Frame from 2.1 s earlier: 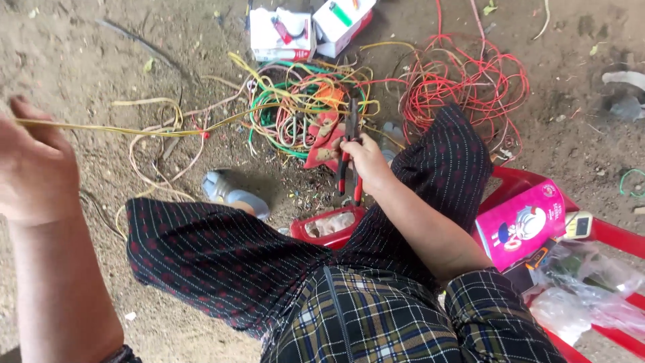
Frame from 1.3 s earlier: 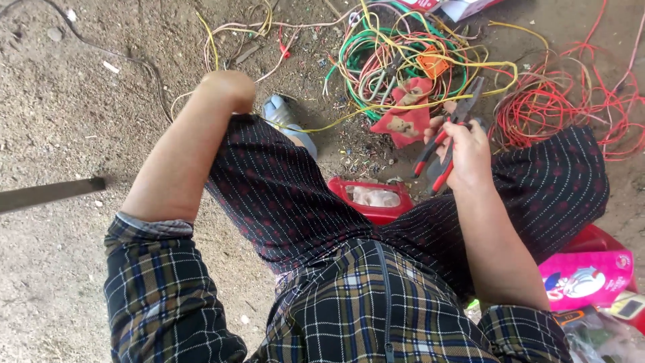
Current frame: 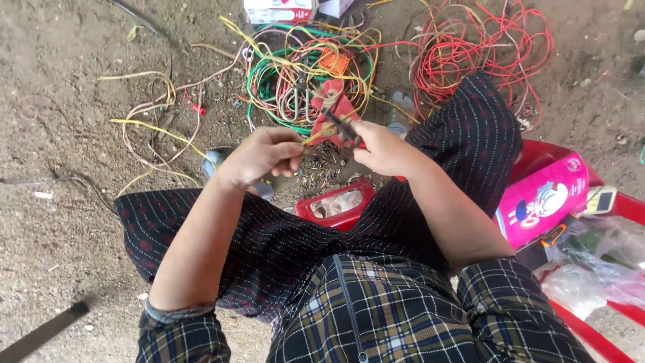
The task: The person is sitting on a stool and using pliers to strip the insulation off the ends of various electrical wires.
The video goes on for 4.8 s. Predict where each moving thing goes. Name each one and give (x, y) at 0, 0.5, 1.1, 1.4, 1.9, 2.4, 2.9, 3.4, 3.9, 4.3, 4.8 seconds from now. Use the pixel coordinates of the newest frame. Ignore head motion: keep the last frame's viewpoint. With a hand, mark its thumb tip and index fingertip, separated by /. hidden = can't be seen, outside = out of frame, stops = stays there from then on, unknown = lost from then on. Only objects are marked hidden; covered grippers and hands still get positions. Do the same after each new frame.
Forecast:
red and black pliers: (353, 136) (570, 207) (341, 159) (331, 155) (335, 151) (355, 136) (475, 81) (392, 101) (335, 160) (338, 154) (397, 141)
long yellow wire: (321, 134) (283, 119) (307, 104) (297, 121) (305, 135) (279, 109) (292, 100) (300, 104) (294, 106) stops
left hand: (299, 149)/(306, 152) (269, 141)/(278, 142) (284, 137)/(293, 128) (281, 143)/(291, 136) (284, 149)/(294, 142) (265, 135)/(270, 127) (270, 134)/(277, 131) stops
right hand: (358, 158)/(353, 146) (644, 176)/outside (346, 186)/(330, 167) (339, 176)/(321, 162) (332, 165)/(320, 162) (351, 145)/(341, 118) (456, 77)/(490, 51) (389, 105)/(385, 82) (325, 170)/(317, 154) (325, 162)/(325, 149) (381, 130)/(420, 92)

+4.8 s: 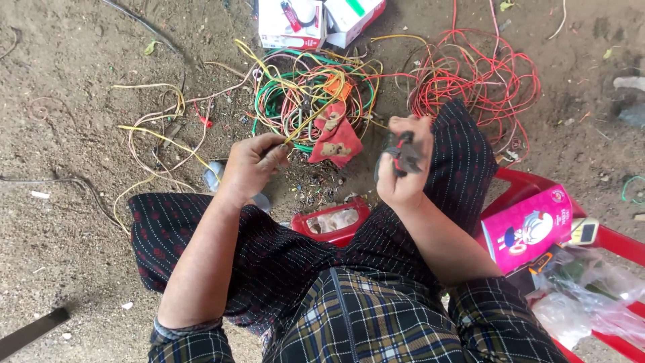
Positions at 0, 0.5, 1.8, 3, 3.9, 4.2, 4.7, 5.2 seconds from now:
red and black pliers: (402, 155) (398, 128) (337, 165) (341, 146) (355, 144) (351, 146) (336, 157) (338, 150)
long yellow wire: (305, 123) (310, 119) (301, 126) (312, 134) (310, 123) (310, 124) (306, 139) (305, 139)
left hand: (285, 146)/(291, 143) (287, 146)/(292, 142) (286, 145)/(292, 139) (293, 156)/(292, 159) (285, 150)/(288, 154) (286, 149)/(288, 153) (293, 153)/(293, 156) (287, 146)/(301, 152)
right hand: (387, 144)/(425, 112) (397, 130)/(395, 108) (335, 182)/(322, 164) (333, 159)/(324, 149) (351, 156)/(341, 137) (352, 165)/(337, 135) (338, 173)/(323, 149) (342, 167)/(329, 136)

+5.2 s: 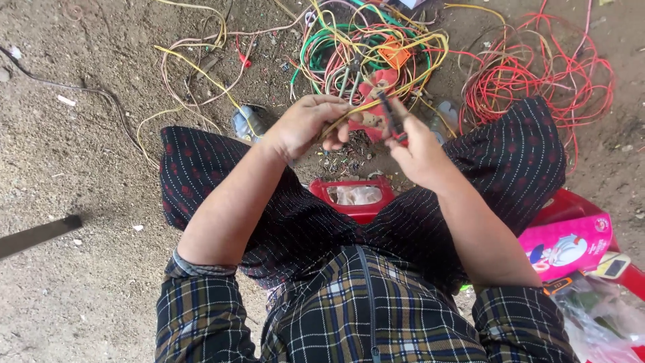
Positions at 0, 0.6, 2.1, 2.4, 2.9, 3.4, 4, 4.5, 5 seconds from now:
red and black pliers: (395, 127) (382, 132) (392, 124) (407, 120) (393, 122) (395, 122) (393, 131) (410, 126) (398, 134)
long yellow wire: (365, 107) (365, 118) (384, 104) (388, 106) (373, 103) (372, 97) (375, 106) (380, 102) (370, 109)
left hand: (347, 110)/(360, 120) (351, 129)/(349, 122) (365, 113)/(371, 112) (369, 127)/(377, 128) (360, 110)/(360, 108) (353, 95)/(364, 106) (364, 109)/(371, 112) (359, 109)/(354, 107) (352, 114)/(354, 115)
right hand: (395, 146)/(389, 109) (389, 151)/(389, 106) (397, 152)/(394, 132) (410, 143)/(418, 90) (398, 148)/(402, 99) (391, 145)/(383, 124) (386, 150)/(376, 139) (401, 145)/(398, 107) (394, 152)/(380, 133)

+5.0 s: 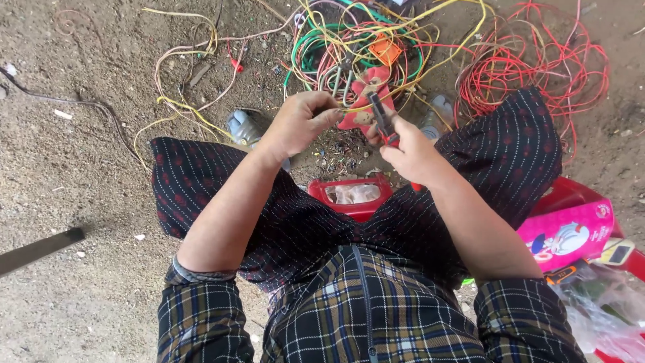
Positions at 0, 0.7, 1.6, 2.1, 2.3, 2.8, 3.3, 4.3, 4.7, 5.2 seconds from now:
red and black pliers: (387, 131) (381, 140) (374, 137) (382, 131) (384, 128) (385, 125) (404, 123) (416, 119) (422, 112) (421, 116)
long yellow wire: (358, 108) (359, 109) (355, 111) (362, 110) (362, 109) (360, 118) (359, 82) (358, 77) (367, 82) (373, 81)
left hand: (339, 113)/(342, 115) (345, 113)/(339, 117) (346, 116)/(345, 116) (350, 123)/(353, 131) (351, 119)/(355, 119) (339, 131)/(337, 145) (311, 74)/(311, 86) (297, 68)/(313, 82) (300, 86)/(286, 94) (319, 88)/(314, 94)
right hand: (384, 149)/(369, 131) (370, 154)/(360, 133) (369, 157)/(360, 140) (375, 149)/(366, 124) (378, 150)/(366, 128) (390, 133)/(389, 94) (398, 137)/(389, 126) (401, 132)/(397, 108) (408, 127)/(406, 92) (410, 133)/(401, 100)

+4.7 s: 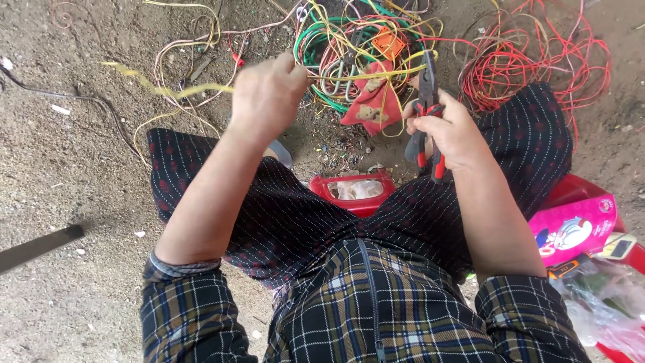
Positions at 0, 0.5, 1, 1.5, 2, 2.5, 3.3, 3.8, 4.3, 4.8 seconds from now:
red and black pliers: (428, 106) (428, 110) (404, 123) (394, 111) (387, 138) (395, 120) (378, 135) (393, 123) (400, 124) (428, 109)
long yellow wire: (373, 76) (380, 74) (369, 79) (372, 97) (365, 101) (372, 109) (355, 96) (372, 89) (367, 97) (371, 85)
left hand: (305, 80)/(291, 87) (325, 81)/(320, 87) (322, 91)/(329, 84) (348, 108)/(345, 116) (346, 117)/(350, 117) (343, 120)/(348, 130) (341, 115)/(340, 59) (346, 116)/(358, 112) (314, 126)/(298, 142) (289, 108)/(268, 115)
right hand: (415, 121)/(412, 85) (416, 128)/(407, 93) (393, 139)/(385, 123) (395, 134)/(398, 90) (378, 148)/(365, 126) (389, 138)/(382, 108) (377, 151)/(361, 118) (380, 136)/(372, 120) (389, 131)/(385, 111) (417, 113)/(413, 86)

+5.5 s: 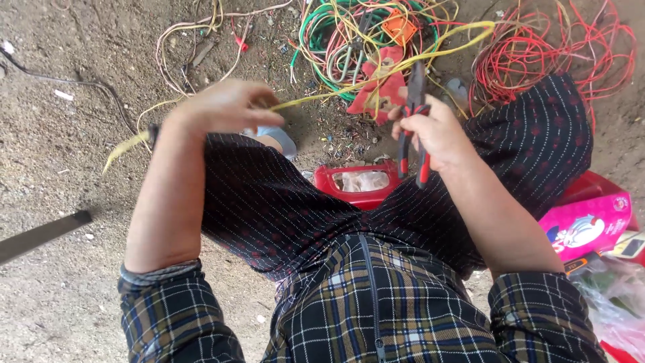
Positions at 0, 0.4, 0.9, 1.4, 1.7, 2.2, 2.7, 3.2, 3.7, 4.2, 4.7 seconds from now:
red and black pliers: (415, 116) (388, 125) (454, 62) (506, 63) (449, 107) (371, 112) (500, 12) (344, 135) (348, 122) (355, 125) (371, 112)
long yellow wire: (368, 82) (379, 84) (362, 43) (377, 89) (330, 132) (329, 100) (320, 49) (314, 101) (322, 108) (344, 98) (343, 102)
left hand: (285, 116)/(283, 106) (372, 115)/(367, 92) (283, 59)/(284, 64) (316, 129)/(338, 92) (345, 110)/(358, 129) (295, 129)/(311, 142) (278, 115)/(292, 124) (303, 114)/(307, 125) (309, 121)/(315, 134) (337, 117)/(331, 120) (322, 120)/(328, 135)
right hand: (400, 123)/(397, 99) (382, 143)/(372, 130) (449, 93)/(480, 36) (494, 39)/(477, 4) (421, 81)/(391, 58) (368, 132)/(349, 109) (466, 65)/(475, 27) (344, 158)/(324, 137) (340, 143)/(332, 125) (359, 148)/(355, 99) (363, 129)/(350, 109)

